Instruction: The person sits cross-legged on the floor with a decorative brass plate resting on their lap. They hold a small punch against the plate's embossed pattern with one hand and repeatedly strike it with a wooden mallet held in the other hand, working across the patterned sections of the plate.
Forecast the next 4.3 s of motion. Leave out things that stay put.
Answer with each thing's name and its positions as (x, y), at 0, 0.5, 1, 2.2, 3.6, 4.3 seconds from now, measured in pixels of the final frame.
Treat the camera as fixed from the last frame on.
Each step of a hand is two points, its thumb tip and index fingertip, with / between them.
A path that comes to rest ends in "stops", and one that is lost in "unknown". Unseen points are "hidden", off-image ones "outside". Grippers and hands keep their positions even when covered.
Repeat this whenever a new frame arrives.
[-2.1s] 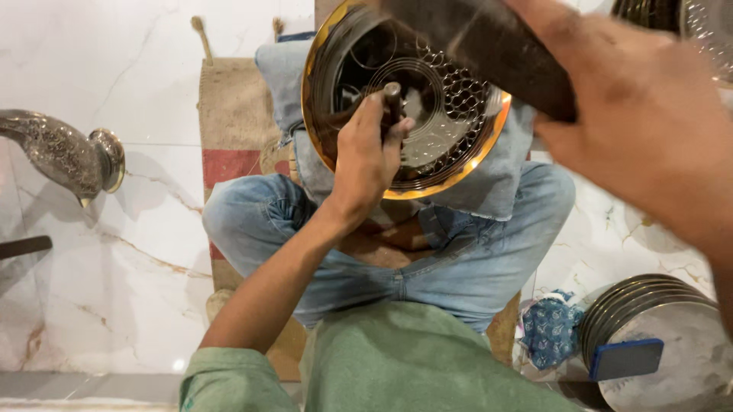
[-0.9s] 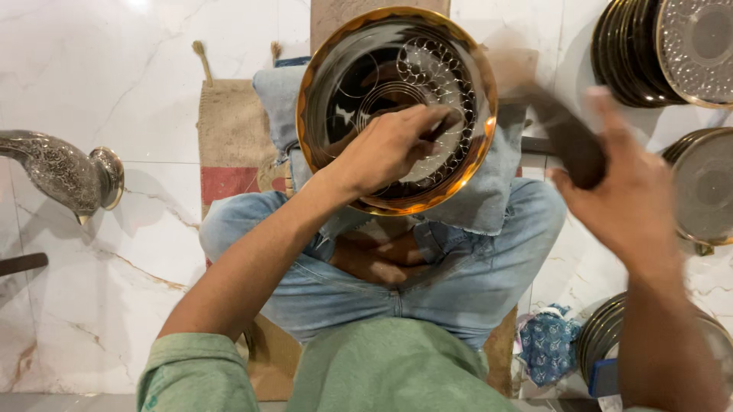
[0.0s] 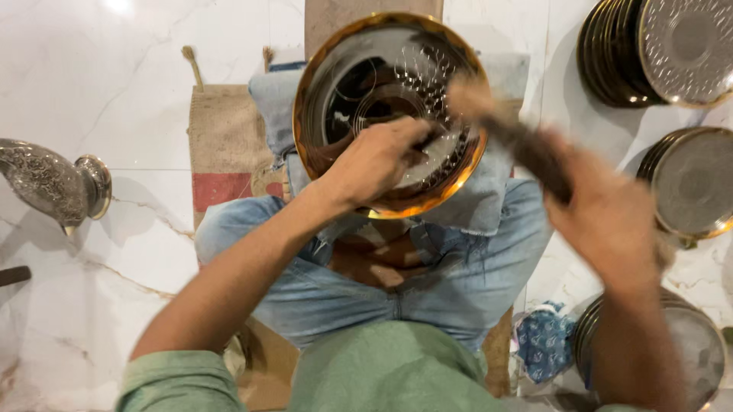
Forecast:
wooden mallet: (527, 149) (445, 98) (603, 119) (583, 141) (542, 217) (581, 160)
small metal punch: (425, 137) (369, 141) (415, 126) (419, 144) (462, 178) (431, 155)
left hand: (420, 155)/(437, 124) (391, 148)/(375, 138) (421, 150)/(420, 109) (417, 161)/(435, 128) (441, 190)/(479, 168) (406, 176)/(441, 138)
right hand: (545, 181)/(550, 127) (494, 136)/(457, 36) (546, 150)/(630, 90) (537, 176)/(571, 123) (517, 246)/(540, 216) (551, 214)/(572, 152)

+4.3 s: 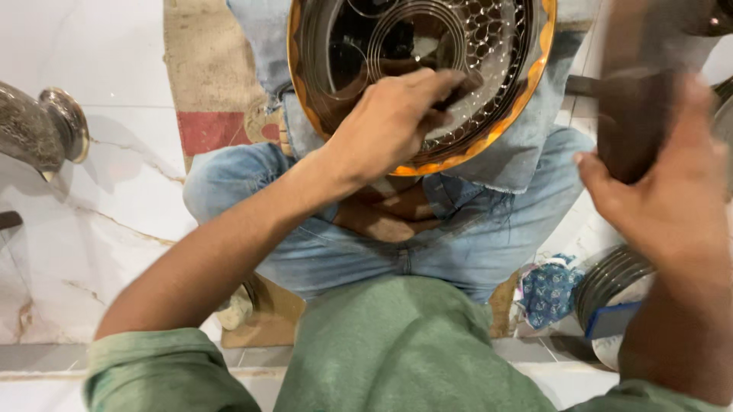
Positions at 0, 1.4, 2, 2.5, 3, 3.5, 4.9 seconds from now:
wooden mallet: (636, 103) (628, 167) (552, 184) (586, 37) (541, 43) (617, 142) (523, 170)
small metal punch: (454, 94) (489, 120) (483, 134) (398, 99) (337, 91) (259, 83) (286, 150)
left hand: (421, 119)/(469, 72) (465, 139)/(505, 112) (454, 145)/(497, 122) (410, 121)/(407, 86) (372, 84)/(348, 67) (291, 79)/(266, 61) (309, 147)/(291, 138)
right hand: (585, 166)/(627, 92) (551, 202)/(589, 169) (533, 226)/(583, 170) (614, 130)/(554, 42) (512, 101)/outside (534, 158)/(632, 132) (487, 184)/(531, 160)

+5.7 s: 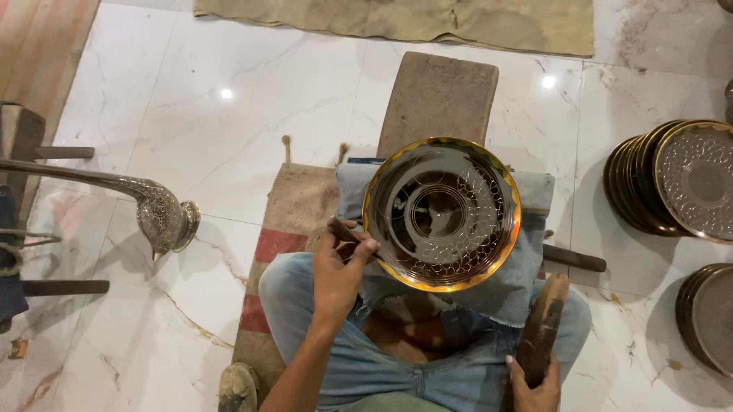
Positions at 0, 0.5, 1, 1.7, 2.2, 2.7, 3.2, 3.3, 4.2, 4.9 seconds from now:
wooden mallet: (538, 335) (577, 322) (507, 213) (562, 265) (588, 316) (520, 214) (426, 213) (454, 220) (615, 317) (614, 313)
small metal punch: (346, 235) (414, 229) (425, 236) (469, 251) (446, 229) (432, 233) (399, 248) (408, 250) (478, 267) (460, 240)
left hand: (373, 241)/(359, 226) (436, 244)/(419, 215) (436, 253)/(428, 221) (458, 268)/(479, 238) (453, 254)/(457, 215) (439, 252)/(440, 221) (421, 258)/(406, 248) (425, 256)/(408, 240) (465, 282)/(487, 261) (456, 260)/(471, 226)
right hand: (505, 343)/(542, 327) (535, 339)/(584, 316) (534, 262)/(545, 200) (550, 297)/(585, 251) (543, 348)/(606, 317) (559, 280)/(530, 212) (495, 236)/(435, 175) (516, 235)/(457, 183) (553, 340)/(600, 309) (572, 319)/(660, 297)

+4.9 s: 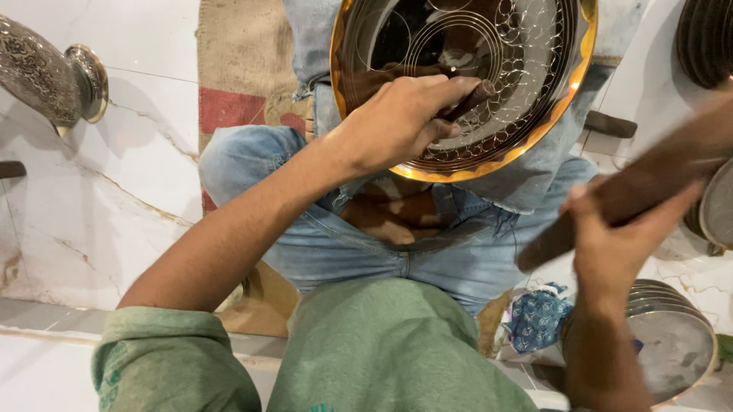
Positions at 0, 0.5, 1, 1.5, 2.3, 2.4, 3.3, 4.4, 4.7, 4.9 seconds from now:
wooden mallet: (630, 189) (526, 85) (531, 104) (550, 130) (569, 108) (572, 89) (613, 40) (545, 196) (587, 209) (621, 144)
small metal punch: (467, 103) (420, 105) (430, 113) (454, 111) (458, 111) (442, 107) (398, 108) (482, 152) (464, 96) (446, 100)
left hand: (458, 131)/(485, 81) (413, 128)/(423, 79) (438, 135)/(446, 94) (442, 136)/(461, 96) (444, 131)/(469, 88) (443, 130)/(456, 88) (423, 125)/(406, 96) (464, 168)/(495, 149) (469, 132)/(489, 83) (448, 128)/(452, 75)
right hand: (580, 196)/(690, 171) (579, 121)/(563, 29) (600, 164)/(580, 75) (574, 178)/(595, 116) (569, 167)/(622, 85) (569, 155)/(606, 71) (557, 90)/outside (527, 223)/(592, 199) (518, 229)/(594, 204) (551, 189)/(638, 144)

